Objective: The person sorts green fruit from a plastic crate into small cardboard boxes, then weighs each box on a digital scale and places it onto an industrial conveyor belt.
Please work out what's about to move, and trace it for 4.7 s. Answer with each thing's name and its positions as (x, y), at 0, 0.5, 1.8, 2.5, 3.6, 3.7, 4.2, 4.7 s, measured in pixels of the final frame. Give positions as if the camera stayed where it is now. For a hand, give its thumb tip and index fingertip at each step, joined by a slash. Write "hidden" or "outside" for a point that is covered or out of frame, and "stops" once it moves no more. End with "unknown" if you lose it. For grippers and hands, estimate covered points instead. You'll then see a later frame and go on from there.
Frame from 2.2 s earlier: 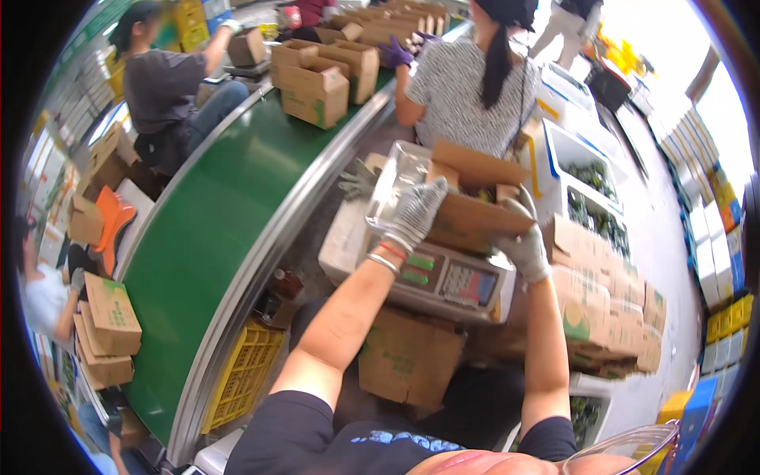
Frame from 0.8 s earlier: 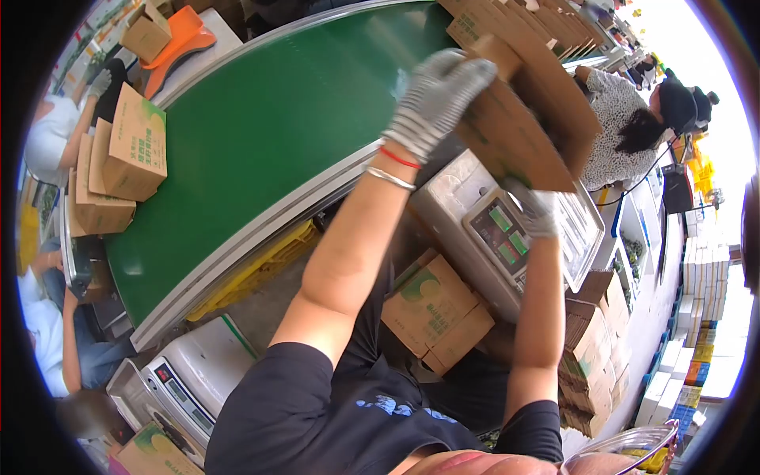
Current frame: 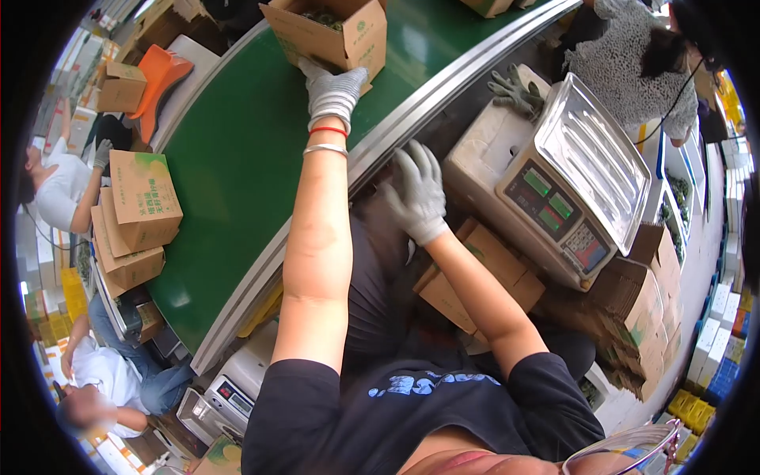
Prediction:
small open cardboard box: (332, 33) (345, 44) stops
folding cardboard box with green print: (481, 279) (488, 287) (494, 306) (495, 292) (498, 288) (505, 293) (514, 296) (510, 275)
left hand: (363, 67)/(301, 56) (473, 252)/(454, 226) (498, 324)/(502, 301) (491, 335)/(500, 315) (511, 306)/(538, 286) (524, 310)/(550, 297) (509, 331)/(554, 304) (513, 313)/(514, 296)
right hand: (392, 187)/(406, 152) (525, 294)/(536, 299) (523, 338)/(552, 307) (526, 342)/(537, 328) (539, 313)/(558, 298) (551, 321)/(569, 309) (477, 449)/(480, 456) (486, 433)/(488, 440)

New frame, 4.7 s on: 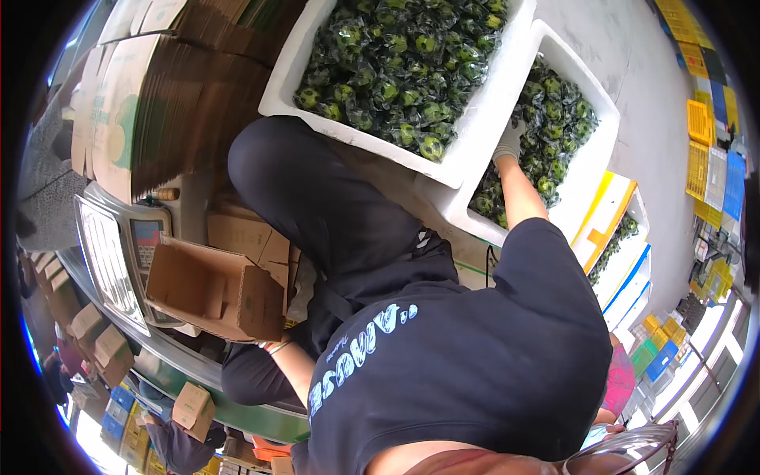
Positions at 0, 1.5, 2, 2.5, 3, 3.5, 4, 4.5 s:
folding cardboard box with green print: (216, 291) (244, 259) (255, 260) (264, 248) (252, 267) (261, 255) (257, 265) (182, 320)
handful of wrapped green fruit: (518, 123) (244, 280) (236, 262) (230, 245) (218, 251) (224, 250) (219, 256) hidden
handful of wrapped green fruit: hidden (338, 39) (359, 72) (286, 267) (279, 279) (284, 273) (280, 275) hidden
handful of wrapped green fruit: hidden hidden hidden hidden (356, 101) (393, 112) (212, 315) (202, 324)
left hand: (223, 327)/(221, 299) (228, 301)/(225, 261) (231, 307)/(232, 260) (242, 289)/(247, 249) (239, 298)/(243, 263) (240, 299)/(242, 268) (234, 306)/(235, 268) (202, 358)/(184, 324)
right hand: (488, 127)/(505, 114) (341, 71)/(326, 35) (352, 61)/(347, 24) (281, 131)/(277, 98) (350, 118)/(347, 85) (384, 112)/(374, 104) (219, 328)/(190, 272) (245, 184)/(207, 130)

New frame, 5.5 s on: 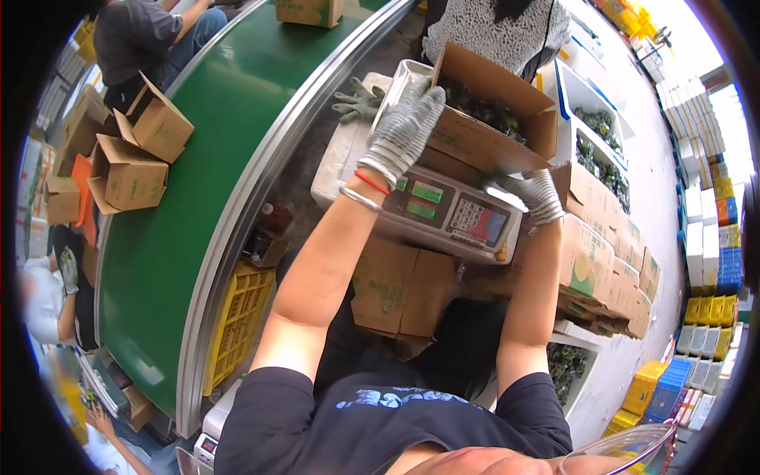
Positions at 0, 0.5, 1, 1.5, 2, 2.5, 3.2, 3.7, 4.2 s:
folding cardboard box with green print: (489, 119) (482, 130) (482, 130) (482, 130) (482, 130) (473, 127) (455, 109) (444, 128) (460, 138)
left hand: (437, 99)/(431, 82) (360, 83)/(370, 76) (409, 101)/(410, 87) (381, 100)/(379, 83) (377, 130)/(381, 115) (434, 133)/(426, 84) (432, 137)/(419, 83) (411, 148)/(390, 95) (362, 123)/(364, 110)
right hand: (497, 178)/(511, 153) (535, 198)/(555, 178) (551, 262)/(562, 240) (521, 370)/(522, 361) (519, 346)/(527, 344) (515, 203)/(532, 179) (378, 326)/(365, 302) (394, 304)/(392, 293) (474, 291)/(474, 277)

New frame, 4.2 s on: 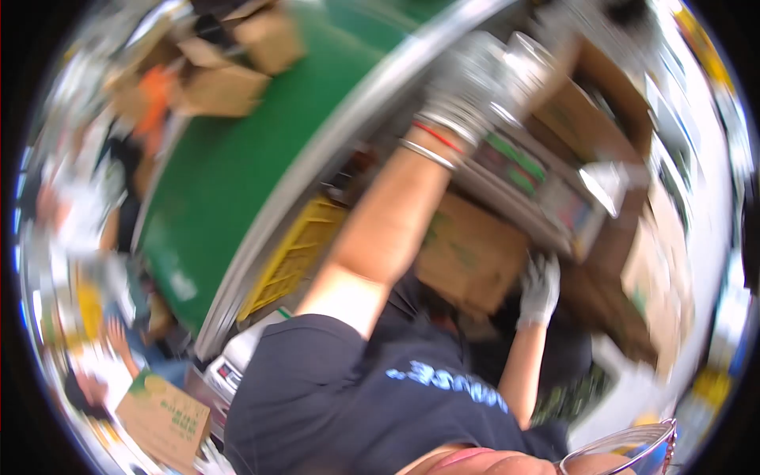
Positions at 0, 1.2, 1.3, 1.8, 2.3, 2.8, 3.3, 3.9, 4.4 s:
folding cardboard box with green print: (590, 107) (574, 71) (563, 60) (338, 37) (297, 63) (299, 54) stops
folding cardboard box with green print: (469, 255) (469, 255) (469, 255) (469, 255) (469, 255) (475, 254) (484, 260) (474, 290) (478, 280)
left hand: (508, 68)/(510, 58) (528, 42)/(529, 42) (505, 25)/(508, 24) (329, 42)/(270, 54) (316, 59)/(246, 55) (445, 229)/(427, 211) (444, 221)/(438, 208) (452, 251)/(453, 241) (468, 280)/(459, 266)
right hand: (548, 267)/(549, 254) (589, 139)/(599, 108) (578, 129)/(595, 96) (332, 97)/(370, 59) (457, 245)/(485, 228) (491, 265)/(526, 266) (528, 269)/(536, 265) (535, 274)/(546, 268) (494, 293)/(525, 263)

